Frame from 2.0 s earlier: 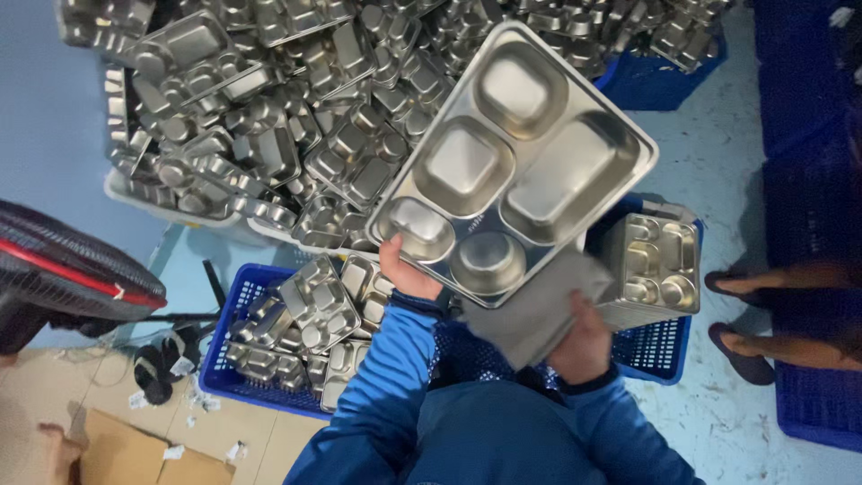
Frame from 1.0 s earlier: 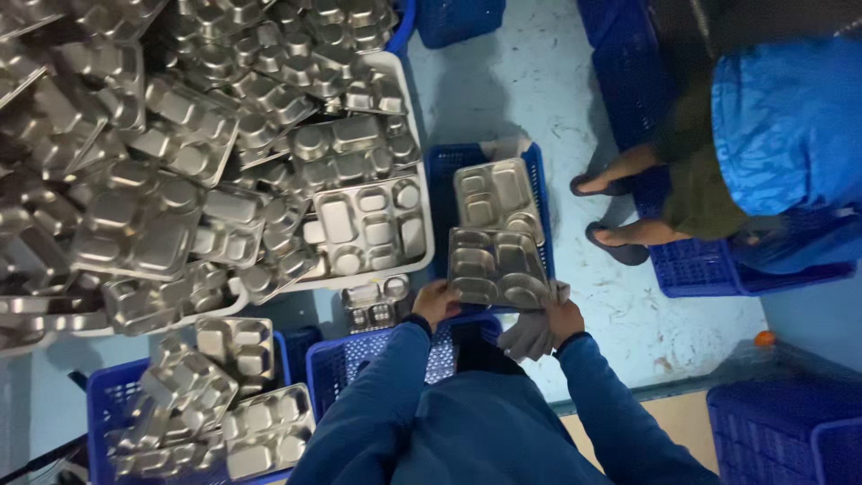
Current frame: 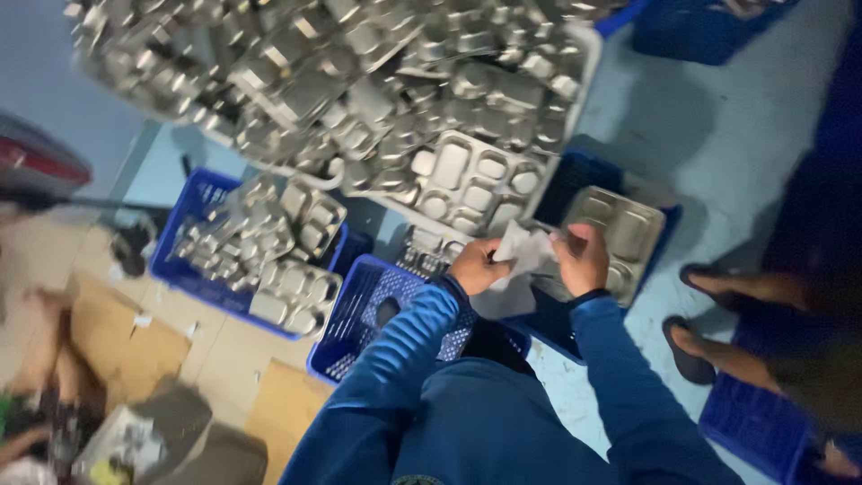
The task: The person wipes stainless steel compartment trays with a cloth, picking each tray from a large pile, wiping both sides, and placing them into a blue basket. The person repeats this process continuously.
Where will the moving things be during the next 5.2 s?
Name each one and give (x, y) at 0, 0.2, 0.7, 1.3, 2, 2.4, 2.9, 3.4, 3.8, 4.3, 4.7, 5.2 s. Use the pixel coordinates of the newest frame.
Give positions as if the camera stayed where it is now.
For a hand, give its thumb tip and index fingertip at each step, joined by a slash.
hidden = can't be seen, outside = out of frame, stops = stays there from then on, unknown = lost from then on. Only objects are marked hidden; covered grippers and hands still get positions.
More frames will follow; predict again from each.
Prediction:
gray wiping cloth: (517, 269) (447, 221) (389, 243) (359, 246) (396, 83) (463, 167) (543, 140) (513, 240) (602, 140) (552, 183) (574, 234) (525, 260)
steel compartment tray: (294, 296) (294, 296) (312, 269) (308, 253) (353, 164) (413, 137) (474, 131) (487, 128) (468, 113) (509, 181) (517, 180) (493, 179)
left hand: (510, 269)/(517, 250) (465, 267)/(463, 235) (354, 276)/(343, 283) (321, 285)/(312, 272) (329, 261)/(336, 211) (356, 239)/(377, 184) (403, 238)/(426, 170) (439, 220)/(443, 164) (447, 249)/(452, 211) (453, 264)/(476, 227) (496, 287)/(509, 242) (392, 204)/(410, 186)
right hand: (546, 243)/(559, 233) (470, 251)/(465, 241) (387, 261)/(392, 254) (348, 259)/(349, 257) (396, 117)/(389, 118) (428, 185)/(464, 152) (482, 187)/(491, 158) (477, 264)/(478, 240) (606, 158)/(577, 165) (550, 205)/(543, 180) (541, 230)/(549, 216) (515, 247)/(524, 241)

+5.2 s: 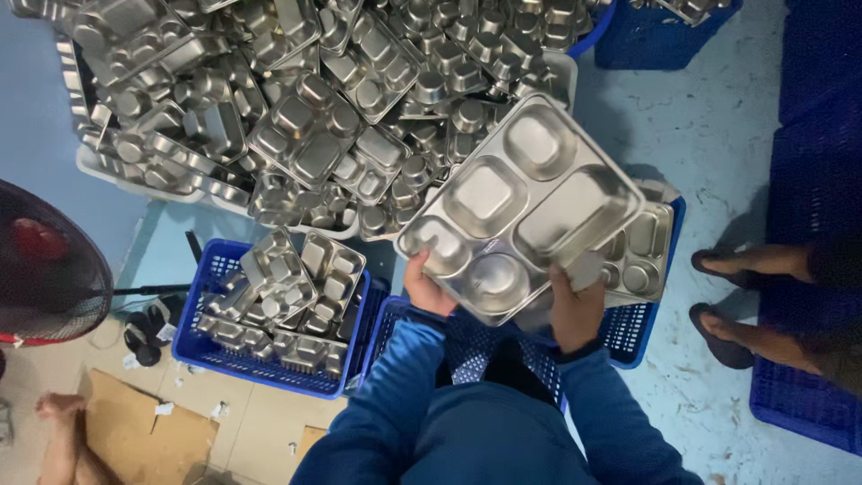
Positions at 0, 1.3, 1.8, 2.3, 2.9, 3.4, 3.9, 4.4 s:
gray wiping cloth: (572, 280) (605, 285) (537, 350) (612, 390) (653, 351) (587, 301) (446, 295) (403, 298)
steel compartment tray: (520, 209) (495, 184) (571, 230) (595, 315) (622, 252) stops
steel compartment tray: (330, 280) (330, 280) (330, 280) (330, 280) (330, 280) (330, 280) (330, 280) (330, 257)
left hand: (427, 251)/(438, 232) (394, 243)/(410, 221) (492, 274)/(496, 266) (547, 314)/(551, 309) (581, 318)/(562, 287) (583, 289)/(585, 280) (467, 298)/(457, 276) (361, 294)/(353, 300)
right hand: (559, 269)/(565, 262) (646, 285)/(635, 273) (569, 315)/(565, 312) (644, 354)/(640, 359) (657, 326)/(665, 327) (618, 276)/(626, 264) (470, 280)/(459, 281) (414, 293)/(411, 285)

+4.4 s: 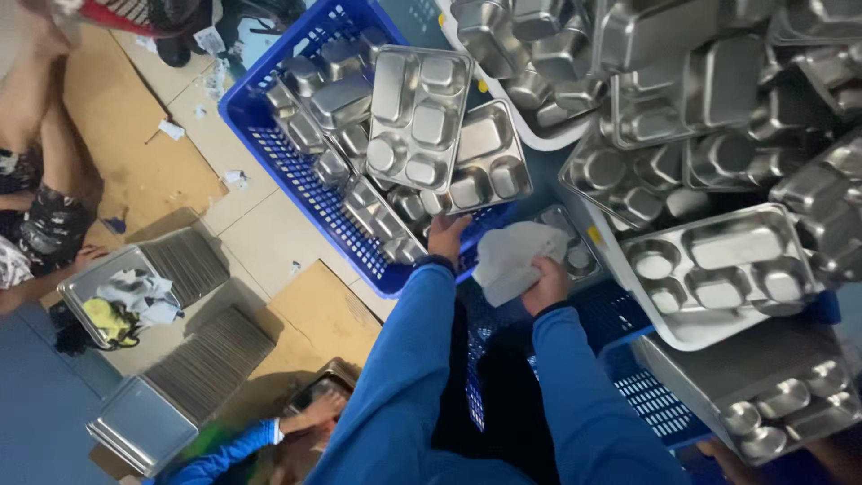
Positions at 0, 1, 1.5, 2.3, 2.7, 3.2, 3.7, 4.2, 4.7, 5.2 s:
gray wiping cloth: (515, 259) (674, 306) (764, 358) outside outside outside outside outside outside outside
steel compartment tray: (478, 162) (575, 247) outside outside outside outside outside outside outside outside
left hand: (468, 217)/(448, 208) (463, 201)/(485, 200) (712, 371)/(689, 361) (834, 431)/outside outside outside (834, 479)/outside outside outside outside
right hand: (534, 266)/(534, 250) (642, 309)/(653, 298) (719, 401)/(812, 391) outside outside outside outside outside outside outside

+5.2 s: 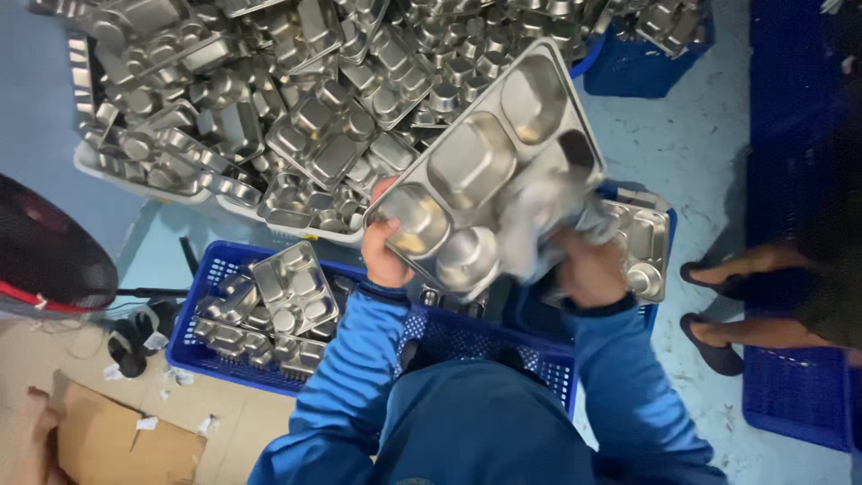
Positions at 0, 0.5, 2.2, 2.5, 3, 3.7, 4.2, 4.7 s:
gray wiping cloth: (545, 222) (542, 248) (615, 298) (630, 347) (684, 323) (546, 251) (530, 243) (535, 306)
steel compartment tray: (482, 175) (477, 215) (552, 219) (586, 295) (630, 247) stops
left hand: (391, 226)/(400, 181) (392, 241)/(404, 199) (483, 240)/(497, 233) (547, 299)/(547, 300) (596, 308)/(558, 292) (537, 253)/(534, 238) (550, 280)/(533, 249) (506, 294)/(497, 272)
right hand: (554, 228)/(552, 219) (542, 236)/(536, 212) (617, 309)/(631, 280) (635, 332)/(632, 333) (682, 312)/(682, 312) (589, 234)/(581, 227) (551, 249)/(531, 245) (549, 287)/(531, 276)

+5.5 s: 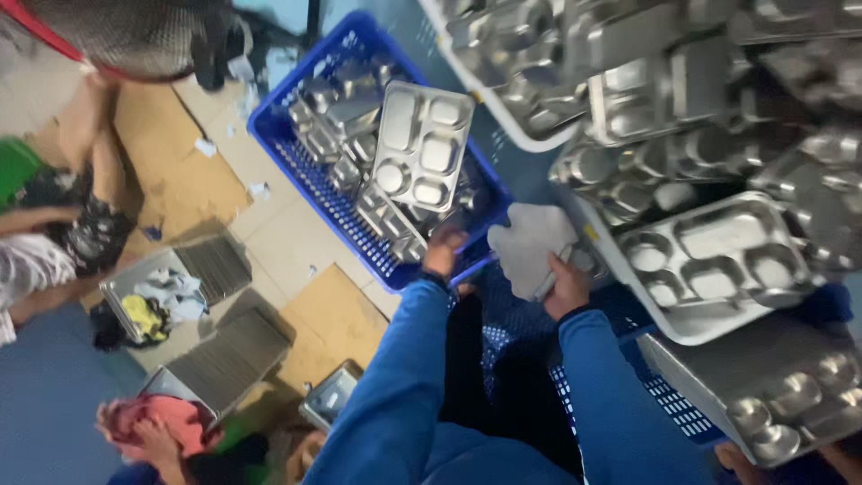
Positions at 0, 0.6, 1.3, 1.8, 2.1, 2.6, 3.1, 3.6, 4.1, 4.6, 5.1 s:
gray wiping cloth: (531, 248) (468, 180) (496, 280) (637, 343) (691, 470) (626, 464) (797, 423) outside outside (783, 481) outside
steel compartment tray: (422, 145) (424, 113) (490, 159) outside outside hidden hidden outside hidden outside outside
left hand: (463, 238)/(461, 226) (434, 211)/(432, 193) (421, 245)/(444, 208) (560, 362)/(603, 295) (628, 398)/(662, 321) (692, 445)/(782, 339) outside (623, 371)/(695, 352) outside outside (647, 360)/(734, 310)
right hand: (545, 260)/(539, 249) (468, 178)/(476, 169) (505, 256)/(508, 235) (586, 428)/(628, 361) outside/(712, 433) (622, 465)/(705, 431) (712, 428)/(835, 398) (856, 469)/outside outside outside/(833, 425) (753, 468)/(775, 439)

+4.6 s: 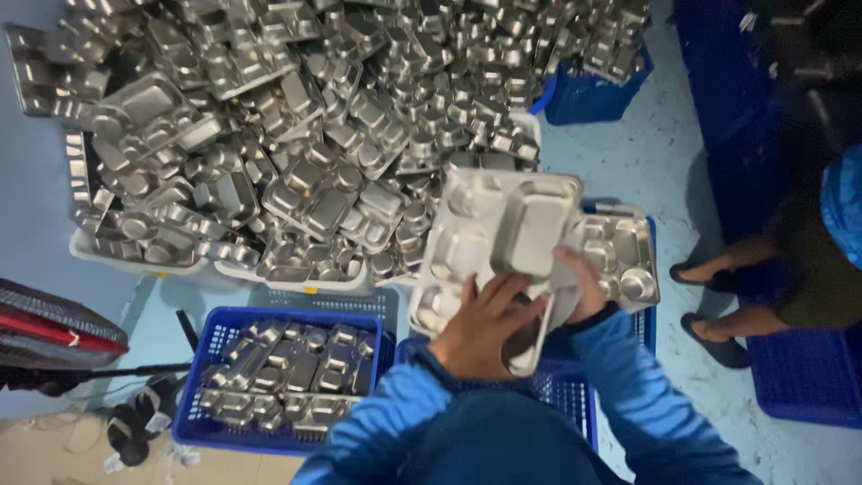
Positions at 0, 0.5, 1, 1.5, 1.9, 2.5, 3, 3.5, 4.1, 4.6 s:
gray wiping cloth: (563, 290) (566, 308) (589, 349) (651, 368) (693, 293) (622, 250) (563, 262) (561, 268) (549, 264) (557, 283)
steel compartment tray: (496, 267) (483, 283) (520, 269) (633, 289) (656, 220) stops
left hand: (521, 385)/(541, 303) (426, 294)/(449, 252) (478, 266)/(496, 265) (561, 307)/(563, 309) (596, 288)/(575, 285) (603, 260)/(599, 243) (569, 253)/(570, 238) (550, 265)/(549, 262) (551, 257)/(548, 249) (563, 265)/(548, 227)
right hand: (566, 255)/(545, 252) (547, 297)/(544, 279) (585, 327)/(583, 314) (659, 337)/(660, 334) (686, 287)/(696, 274) (659, 236)/(635, 214) (591, 244)/(567, 247) (589, 261)/(577, 243) (566, 280)/(558, 233) (574, 278)/(557, 265)

